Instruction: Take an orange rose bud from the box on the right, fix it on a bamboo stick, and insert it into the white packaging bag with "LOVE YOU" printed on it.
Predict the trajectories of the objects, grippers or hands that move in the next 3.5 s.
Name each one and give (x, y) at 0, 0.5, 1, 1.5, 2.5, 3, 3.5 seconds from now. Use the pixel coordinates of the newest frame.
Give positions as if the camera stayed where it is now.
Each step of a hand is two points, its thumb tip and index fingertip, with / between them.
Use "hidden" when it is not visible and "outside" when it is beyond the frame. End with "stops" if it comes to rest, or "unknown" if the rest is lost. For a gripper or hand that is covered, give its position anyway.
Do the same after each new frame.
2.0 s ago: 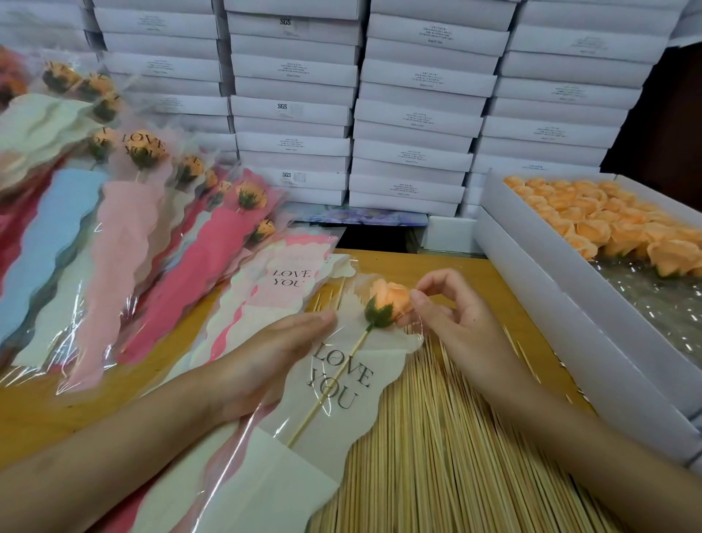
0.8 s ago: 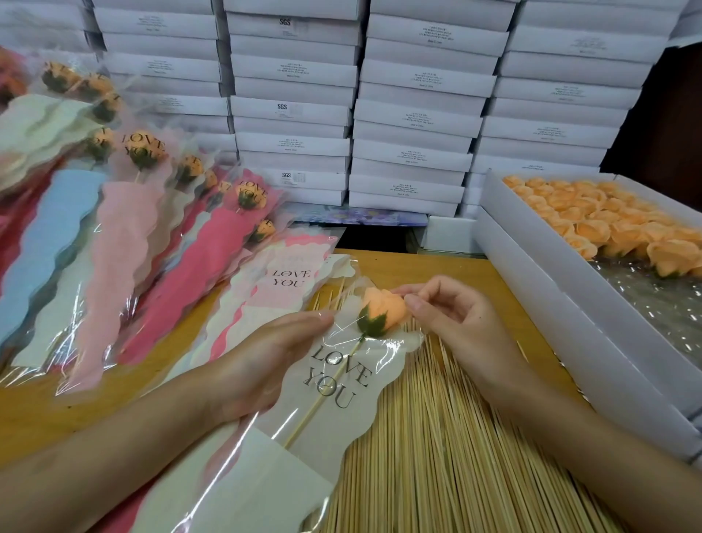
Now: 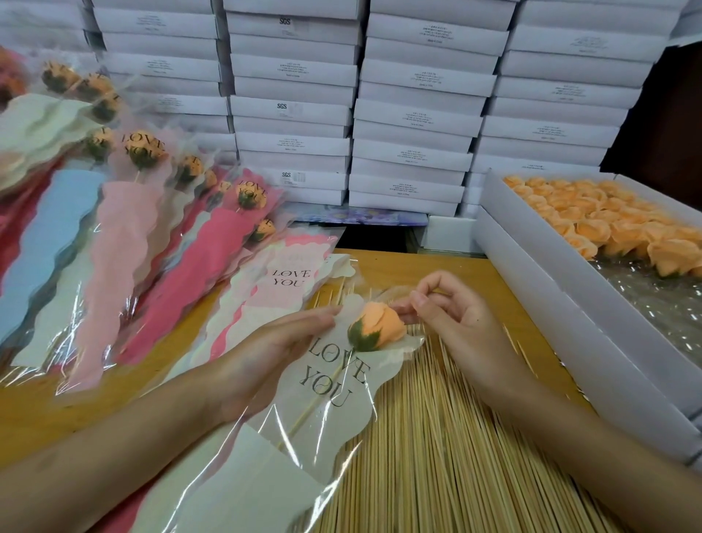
orange rose on a bamboo stick: (376, 327) (376, 333) (368, 335) (355, 354) (347, 367) (391, 327) hidden
white LOVE YOU packaging bag: (279, 448) (286, 441) (277, 440) (272, 443) (273, 441) (303, 417) hidden
left hand: (332, 319)/(348, 308) (340, 332)/(370, 326) (334, 323)/(358, 312) (337, 322)/(369, 307) (356, 357)/(369, 302) (353, 388)/(373, 279) unknown
right hand: (412, 295)/(410, 304) (407, 293)/(405, 310) (394, 320)/(409, 325) (393, 313)/(405, 326) (412, 295)/(407, 315) (450, 275)/(442, 293) unknown

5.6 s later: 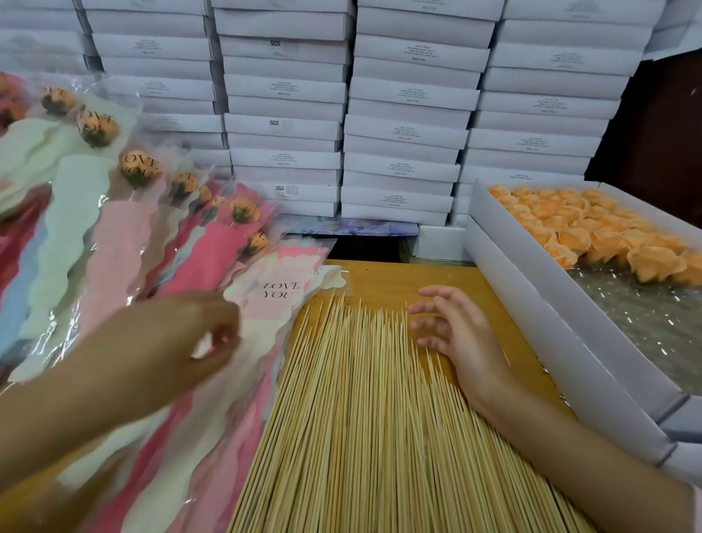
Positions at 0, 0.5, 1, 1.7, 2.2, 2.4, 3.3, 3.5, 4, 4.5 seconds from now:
orange rose bud: hidden hidden hidden hidden hidden hidden hidden (405, 264) (370, 327) (339, 362)
left hand: (230, 329)/(222, 345) (324, 370)/(297, 387) unknown
right hand: (433, 299)/(416, 293) (415, 298)/(395, 303) unknown

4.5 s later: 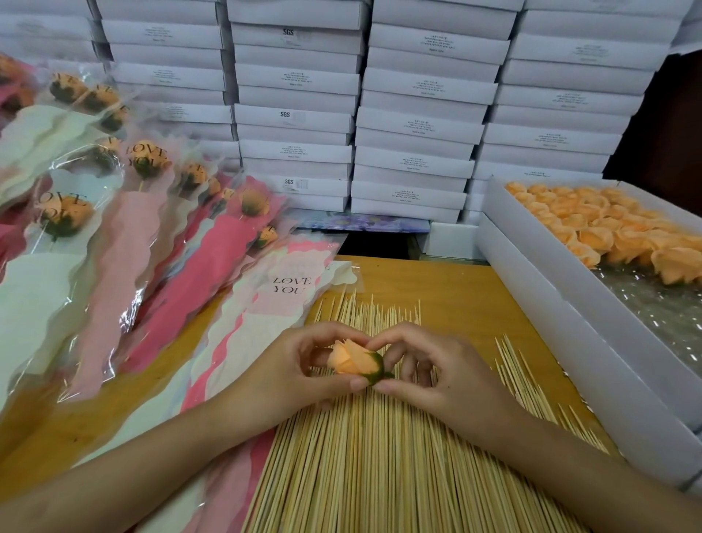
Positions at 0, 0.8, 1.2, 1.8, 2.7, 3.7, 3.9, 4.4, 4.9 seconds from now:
orange rose bud: (355, 360) (317, 316) (320, 318) (324, 321) (331, 321) (340, 331) (344, 336) (289, 269) (375, 216)
thin bamboo stick: hidden hidden hidden (471, 425) (469, 441) (473, 447) (475, 450) (436, 408) (434, 330)
left hand: (370, 382)/(375, 342) (333, 328)/(336, 317) (342, 331)/(336, 318) (330, 323)/(334, 308) (333, 329)/(342, 308) (347, 337)/(353, 317) (348, 342)/(356, 326) (286, 270)/(290, 264) (269, 317)/(272, 291)
right hand: (370, 387)/(363, 351) (412, 352)/(401, 326) (418, 347)/(406, 322) (427, 306)/(430, 295) (381, 368)/(359, 356) (381, 371)/(364, 363) (379, 372)/(372, 356) (382, 351)/(366, 368) (422, 311)/(402, 314)

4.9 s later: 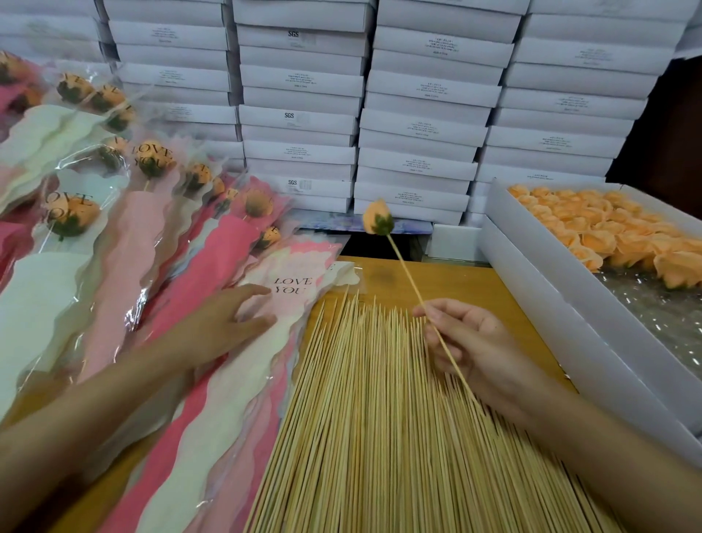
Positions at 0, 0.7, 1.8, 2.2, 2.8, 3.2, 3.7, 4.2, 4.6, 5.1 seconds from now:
orange rose bud: (378, 218) (400, 219) (408, 216) (416, 213) (449, 209) (468, 208) (502, 179) (657, 189) (671, 199) (651, 200)
thin bamboo stick: (437, 332) (442, 335) (444, 331) (448, 331) (461, 323) (478, 326) (473, 322) (485, 273) (501, 267) (487, 274)
white LOVE YOU packaging bag: (230, 390) (230, 386) (209, 394) (211, 399) (280, 393) (330, 437) (295, 478) (299, 490) stops
left hand: (272, 317)/(275, 292) (272, 320)/(271, 293) (271, 326)/(276, 306) (267, 303)/(267, 298) (300, 318)/(316, 249) (351, 364)/(365, 323) (327, 371)/(362, 308) (341, 347)/(334, 330) (337, 344)/(332, 328) (338, 341)/(335, 327)
right hand: (424, 312)/(404, 315) (430, 312)/(412, 311) (436, 309)/(417, 308) (437, 305)/(421, 306) (456, 296)/(439, 293) (472, 292)/(455, 288) (479, 276)/(468, 266) (495, 258)/(495, 251) (512, 254)/(508, 249) (499, 264)/(493, 255)

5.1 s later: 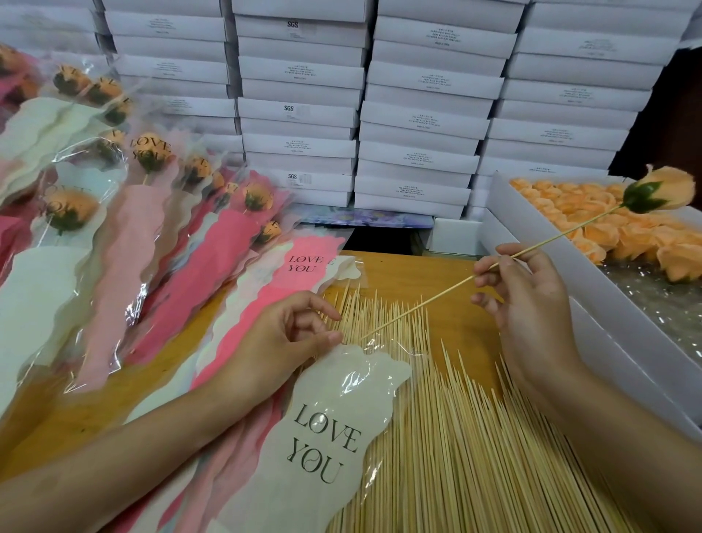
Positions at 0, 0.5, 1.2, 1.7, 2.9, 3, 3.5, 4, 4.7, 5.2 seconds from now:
orange rose bud: (658, 190) (645, 191) (472, 220) (494, 218) (467, 250) (461, 253) (438, 263) (453, 274) (426, 295) (389, 326)
thin bamboo stick: (490, 267) (485, 272) (385, 362) (386, 359) (373, 363) (371, 364) (359, 371) (351, 379) (331, 395) (300, 421)
white LOVE YOU packaging bag: (298, 481) (297, 478) (303, 480) (288, 473) (288, 471) (289, 469) (288, 464) (279, 458) (277, 453) (278, 449)
left hand: (340, 334)/(336, 320) (341, 333)/(331, 329) (351, 331)/(335, 336) (351, 346)/(359, 335) (367, 394)/(381, 362) (367, 393)/(382, 355) (364, 383)/(376, 359) (361, 384)/(368, 375) (361, 382)/(368, 376) (361, 374)/(379, 347)
right hand: (502, 256)/(496, 247) (498, 258)/(491, 249) (412, 306)/(396, 320) (423, 299)/(415, 291) (446, 291)/(435, 258) (445, 293)/(428, 264) (425, 299)/(400, 283) (479, 271)/(494, 256) (443, 288)/(432, 280) (416, 312)/(408, 312)

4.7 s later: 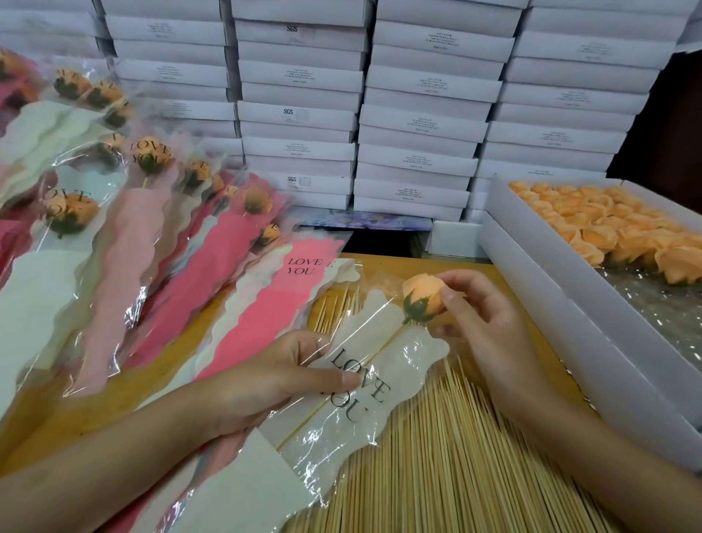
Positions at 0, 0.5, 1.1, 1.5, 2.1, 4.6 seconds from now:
orange rose bud: (424, 298) (388, 329) (368, 351) (353, 378) (346, 382) (232, 179)
thin bamboo stick: (330, 398) (299, 424) (286, 431) (282, 442) (280, 444) hidden
white LOVE YOU packaging bag: (276, 456) (277, 452) (273, 456) (271, 459) (271, 456) (148, 278)
left hand: (360, 385)/(367, 379) (360, 377)/(378, 350) (350, 336)/(373, 347) (346, 339)/(374, 353) (344, 336)/(372, 347) (148, 286)/(156, 268)
right hand: (442, 291)/(431, 283) (414, 315)/(407, 315) (394, 336)/(408, 336) (400, 325)/(419, 333) (417, 306)/(410, 320) (500, 285)/(480, 280)

